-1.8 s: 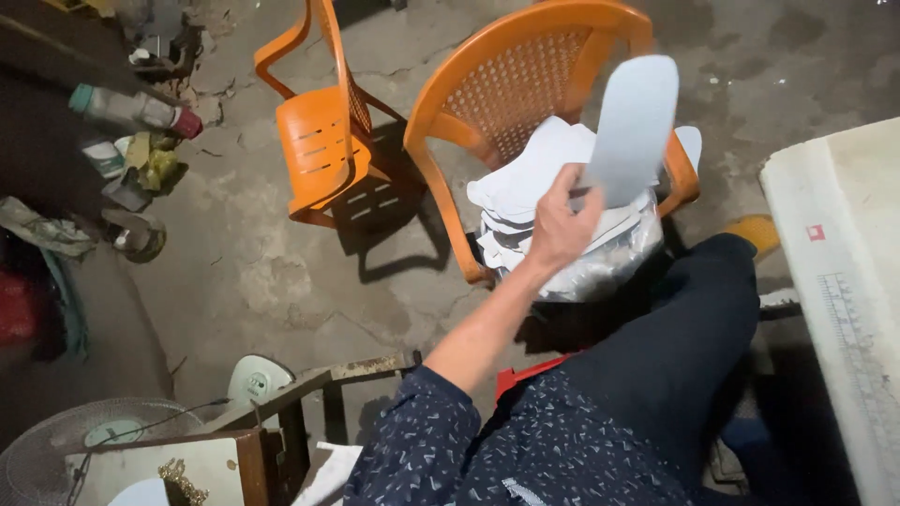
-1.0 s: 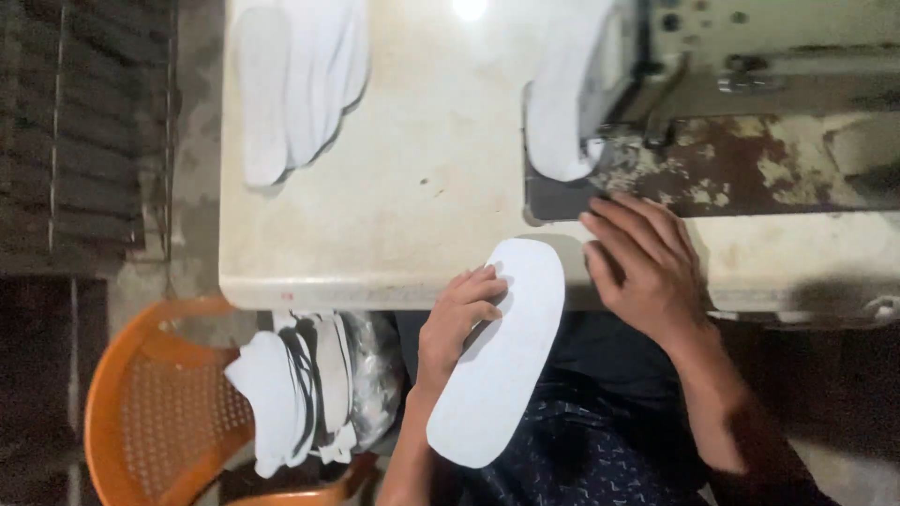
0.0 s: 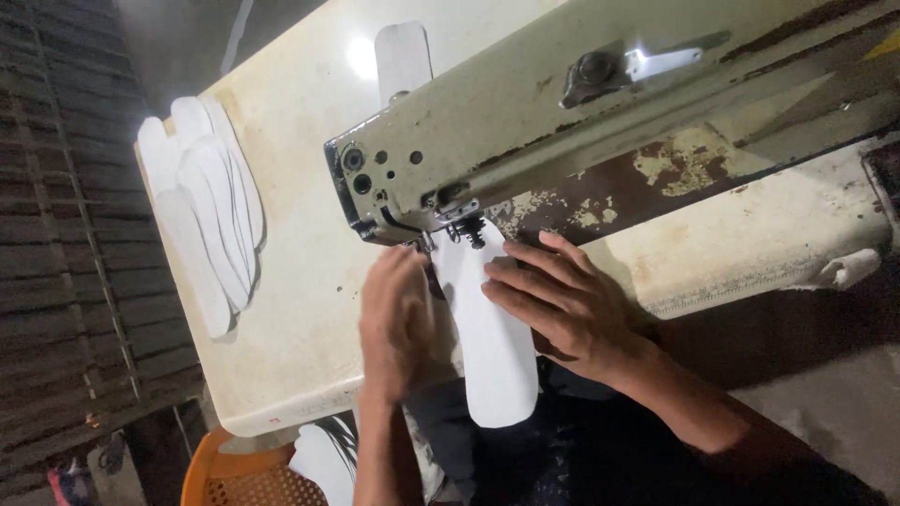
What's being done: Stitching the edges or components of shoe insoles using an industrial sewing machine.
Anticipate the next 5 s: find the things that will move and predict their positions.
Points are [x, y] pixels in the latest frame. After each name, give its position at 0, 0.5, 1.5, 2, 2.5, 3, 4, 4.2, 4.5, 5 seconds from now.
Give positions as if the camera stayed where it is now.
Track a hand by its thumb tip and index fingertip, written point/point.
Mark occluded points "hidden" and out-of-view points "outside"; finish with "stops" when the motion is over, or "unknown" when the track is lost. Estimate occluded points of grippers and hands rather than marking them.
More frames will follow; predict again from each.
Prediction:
white insole: [408, 91] [400, 80] [220, 248] stops
white insole: [488, 320] [489, 306] [477, 280] [488, 270] [492, 263] [482, 259] [473, 226] [472, 220] [465, 210] [461, 216]
white insole: hidden hidden hidden hidden [331, 464] [331, 462] [480, 416] [494, 410] [503, 391] [511, 356]
left hand: [417, 287]/[422, 257] [389, 160]/[373, 138] [125, 341]/[87, 338] [331, 474]/[315, 474] [349, 465]/[323, 467] [320, 487]/[319, 488] [449, 435]/[456, 418] [461, 423]/[470, 408] [464, 401]/[478, 385] [477, 384]/[487, 350]
right hand: [517, 303]/[479, 288] [515, 295]/[478, 279] [496, 314]/[474, 284] [493, 305]/[481, 290] [519, 327]/[485, 285] [494, 304]/[477, 284] [518, 300]/[493, 284] [523, 297]/[492, 285] [523, 302]/[485, 293] [509, 315]/[485, 310]

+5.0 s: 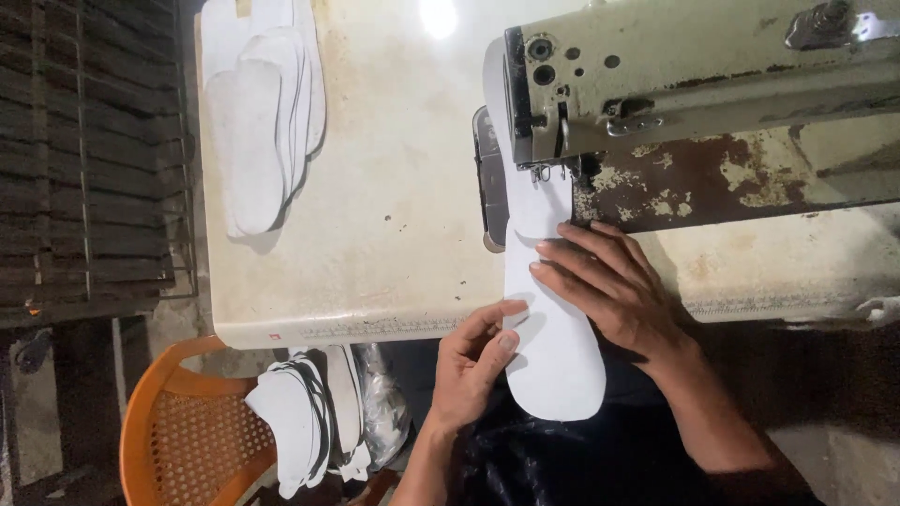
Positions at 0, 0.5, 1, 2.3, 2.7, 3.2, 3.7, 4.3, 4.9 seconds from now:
white insole: [534, 171] [531, 167] [531, 167] [508, 52] [506, 46] [432, 51] [257, 149] stops
white insole: [548, 316] [545, 301] [546, 298] [538, 274] [535, 266] [528, 248] [536, 220] [530, 199] [526, 174]
left hand: [510, 334]/[521, 308] [457, 244]/[459, 224] [469, 110]/[466, 90] [507, 96]/[501, 50] [496, 84]/[482, 40] [416, 88]/[393, 55] [99, 247]/[81, 232] [301, 422]/[286, 425] [302, 431]/[291, 415]
right hand: [555, 277]/[536, 266] [559, 282]/[538, 265] [554, 277]/[536, 260] [530, 309]/[533, 234] [530, 317]/[531, 232] [554, 288]/[531, 243] [580, 261]/[543, 250] [571, 249]/[548, 245] [576, 241]/[561, 230]

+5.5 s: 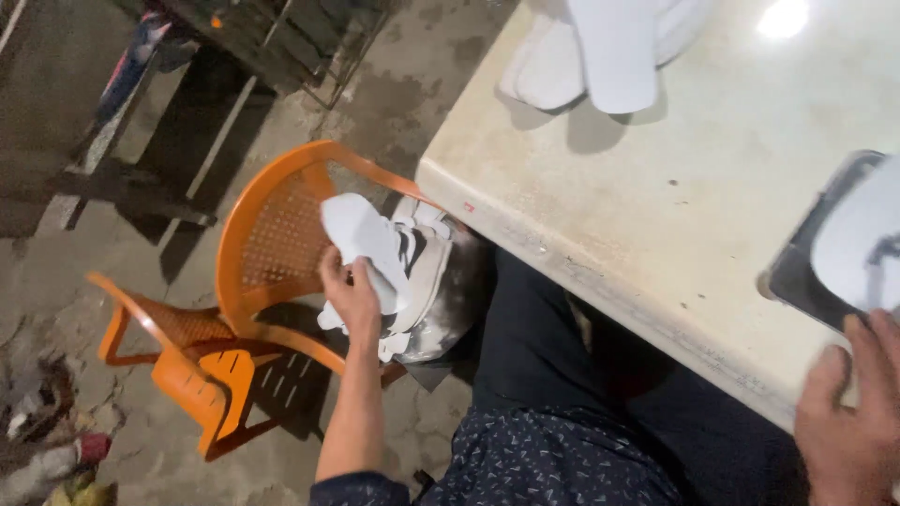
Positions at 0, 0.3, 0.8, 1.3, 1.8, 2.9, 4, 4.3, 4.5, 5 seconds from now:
white insole: [861, 232] outside outside outside outside [689, 181] [537, 107] stops
white insole: [366, 253] [463, 279] [756, 391] [852, 364] [850, 344] [840, 301] [844, 253] [850, 255] [854, 257] [863, 243]
left hand: [356, 260]/[338, 248] [446, 283]/[450, 269] [715, 376]/[731, 359] [809, 356]/[805, 339] [871, 189]/[874, 141] [656, 234]/[680, 177] [370, 256]/[356, 244] [381, 294]/[359, 277] [356, 291]/[359, 271] [363, 300]/[360, 279]
right hand: [843, 346]/[847, 323] [834, 349]/[857, 323] [836, 370]/[855, 339] [894, 382]/outside [874, 371]/[870, 348] [832, 361]/[850, 336] [827, 332]/[814, 326] [842, 343]/[826, 324] [843, 348]/[834, 324] [834, 341]/[840, 326]

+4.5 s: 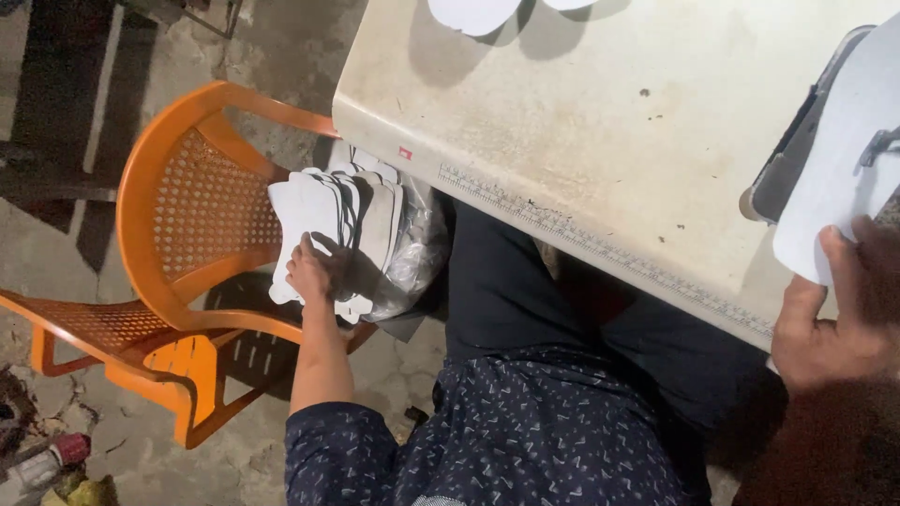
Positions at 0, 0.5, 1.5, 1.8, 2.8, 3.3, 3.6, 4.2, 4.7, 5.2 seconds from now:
white insole: [848, 157] [860, 140] [889, 106] [889, 106] [889, 106] [889, 106] outside outside outside outside
white insole: [309, 225] [312, 227] [315, 239] [352, 234] outside outside outside outside [864, 194] [836, 191]
left hand: [306, 256]/[305, 233] [317, 264]/[309, 241] [326, 281]/[318, 268] [331, 256]/[324, 257] [745, 308]/[757, 291] [790, 188]/[790, 167] [806, 108]/outside outside [283, 169]/[264, 144] [342, 254]/[318, 250]
right hand: [832, 262]/[825, 238] [824, 256]/[832, 240] [819, 270]/[828, 241] [827, 263]/[835, 242] [891, 297]/outside [849, 302]/[865, 270] [846, 297]/[881, 264] [820, 284]/[851, 255] [850, 263]/[826, 243] [841, 273]/[827, 245]

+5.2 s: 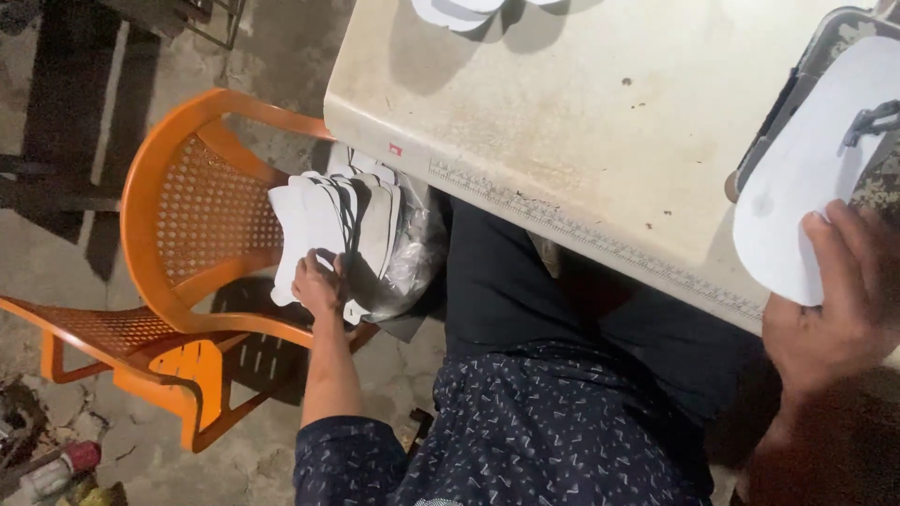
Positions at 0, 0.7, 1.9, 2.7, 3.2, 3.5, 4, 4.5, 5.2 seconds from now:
white insole: [813, 169] [846, 147] outside outside outside outside outside outside outside
white insole: [309, 232] [315, 226] [659, 327] [796, 365] [798, 321] [820, 311] [835, 300] [844, 278] [814, 259]
left hand: [341, 254]/[317, 251] [334, 244]/[299, 242] [624, 315]/[637, 284] [730, 393]/[721, 374] [734, 353]/[766, 328] [753, 347]/[783, 319] [770, 337]/[795, 311] [780, 332]/[804, 289] [786, 81]/[859, 59]
right hand: [822, 251]/[808, 224] [838, 255]/[840, 225] [813, 274]/[872, 242] [836, 273]/[830, 255] [841, 273]/[860, 250] [840, 270]/[859, 250] [844, 271]/[857, 250] [775, 296]/[870, 248] [807, 276]/[838, 237]

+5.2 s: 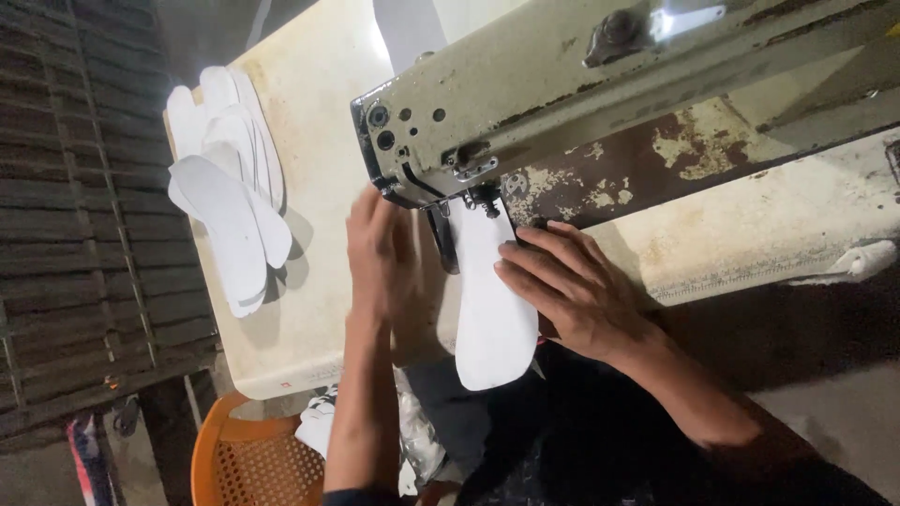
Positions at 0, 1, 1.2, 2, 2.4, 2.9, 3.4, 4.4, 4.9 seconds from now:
white insole: [411, 39] [303, 229] [222, 226] [234, 239] stops
white insole: [492, 292] [484, 252] [481, 247] [472, 239] [468, 222] [460, 214] [475, 211] stops
white insole: hidden hidden hidden [335, 447] [354, 435] [309, 447] [439, 409] [500, 353] [502, 337]
left hand: [402, 212]/[417, 179] [325, 293]/[314, 255] [239, 296]/[221, 260] [361, 444]/[342, 449] [359, 456]/[336, 451] [311, 463]/[310, 452] [441, 442]/[419, 409] [483, 381]/[480, 361] [500, 376]/[483, 341]
right hand: [521, 291]/[495, 267] [528, 283]/[496, 271] [539, 275]/[496, 265] [507, 278]/[500, 271] [515, 279]/[501, 266] [515, 276]/[498, 259] [530, 269]/[512, 263] [530, 280]/[505, 260] [531, 286]/[501, 259]

